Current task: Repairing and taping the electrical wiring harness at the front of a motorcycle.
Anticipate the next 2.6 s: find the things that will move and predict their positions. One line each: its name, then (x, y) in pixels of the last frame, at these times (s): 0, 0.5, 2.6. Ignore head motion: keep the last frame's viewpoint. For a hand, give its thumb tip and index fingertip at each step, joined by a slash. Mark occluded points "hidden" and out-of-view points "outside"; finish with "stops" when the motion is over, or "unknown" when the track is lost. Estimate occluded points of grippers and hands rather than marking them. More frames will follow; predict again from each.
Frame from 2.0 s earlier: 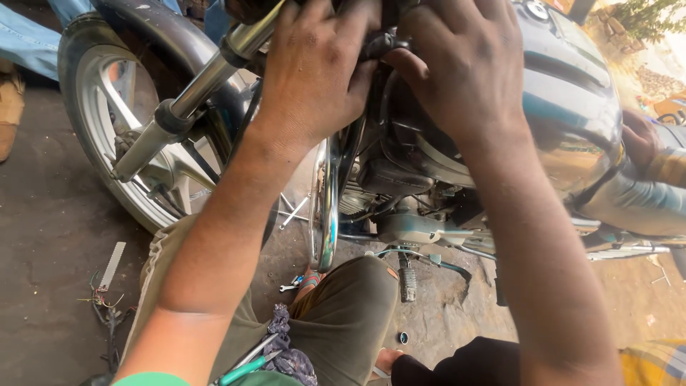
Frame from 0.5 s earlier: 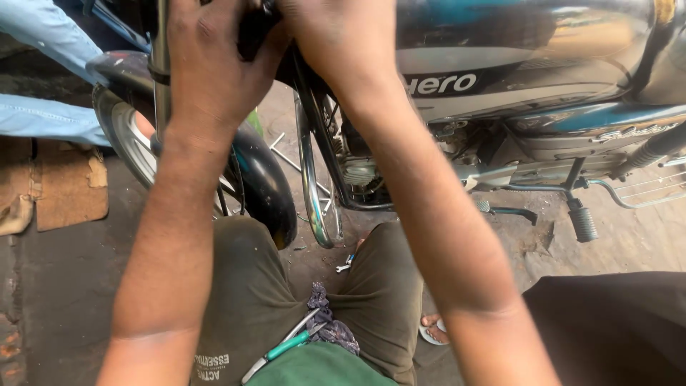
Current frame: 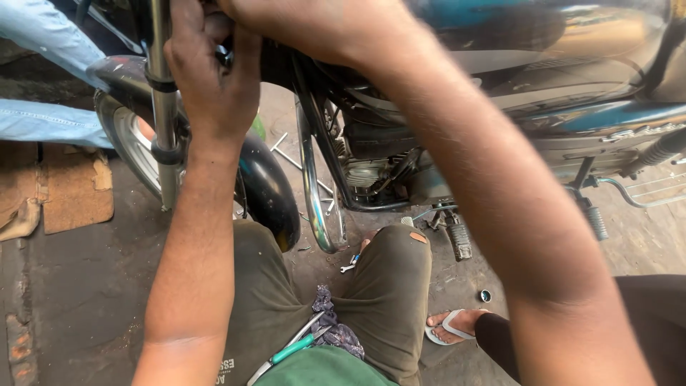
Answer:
black electrical tape roll: hidden outside (224, 22)
black wiring harness: (228, 38) (257, 11) hidden
left hand: (259, 21)/outside (234, 10)/outside (281, 81)/(250, 40)

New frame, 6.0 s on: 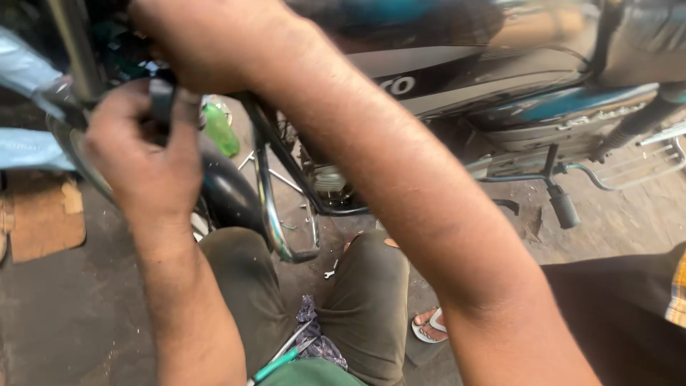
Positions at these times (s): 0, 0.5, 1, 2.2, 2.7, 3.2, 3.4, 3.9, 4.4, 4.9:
black electrical tape roll: (161, 105) (149, 119) (272, 349) hidden hidden hidden (252, 358) (263, 350) stops
black wiring harness: (145, 54) (157, 55) (169, 57) hidden hidden hidden hidden hidden hidden hidden
left hand: (198, 84)/(176, 107) (162, 92)/(171, 138) (295, 356)/(270, 360) unknown

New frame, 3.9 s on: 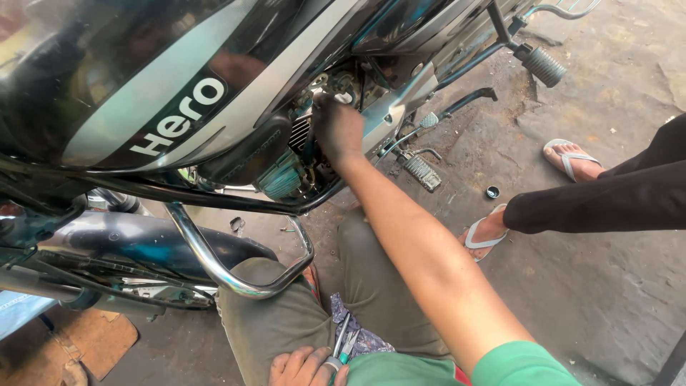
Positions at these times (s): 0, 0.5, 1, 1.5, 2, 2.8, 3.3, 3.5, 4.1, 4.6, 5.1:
black electrical tape roll: (332, 367) (331, 364) (328, 367) (327, 365) (327, 364) (328, 363) hidden hidden hidden hidden outside
green-handled pliers: (343, 348) (343, 348) (343, 348) (343, 348) (343, 348) (343, 348) (343, 348) (343, 348) (375, 380) outside outside
purple patterned rag: (361, 336) (361, 336) (361, 336) (361, 336) (361, 336) (361, 336) (361, 336) (361, 336) (350, 324) outside (437, 365)
left hand: (344, 362)/(326, 366) (343, 357)/(326, 363) (341, 359)/(324, 366) (341, 360)/(325, 365) (336, 357)/(321, 364) (338, 357)/(324, 364) (356, 366)/(330, 350) (351, 370)/(335, 344) (349, 349)/(343, 329) outside/(407, 379) (343, 367)/(347, 368)
right hand: (313, 108)/(315, 105) (298, 123)/(298, 110) (288, 126)/(292, 117) (292, 126)/(309, 114) (290, 120)/(301, 113) (294, 127)/(301, 115) (304, 116)/(309, 95) (331, 159)/(329, 135) (376, 380)/(349, 333) outside/(481, 380) outside/(379, 363)

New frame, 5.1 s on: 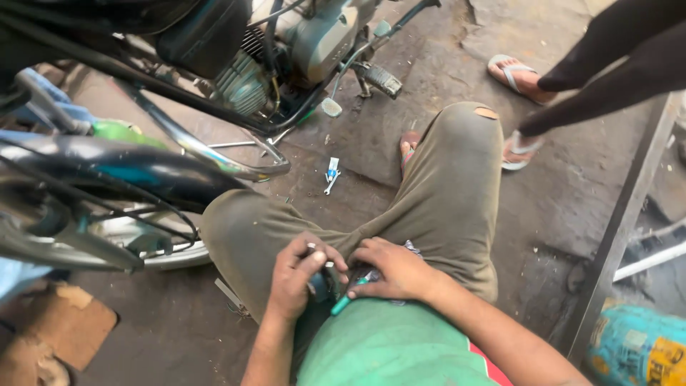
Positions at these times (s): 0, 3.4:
green-handled pliers: (348, 297) (390, 257)
left hand: (318, 255)/(324, 260) (353, 289)/(358, 257)
right hand: (355, 295)/(355, 265) (374, 311)/(385, 302)

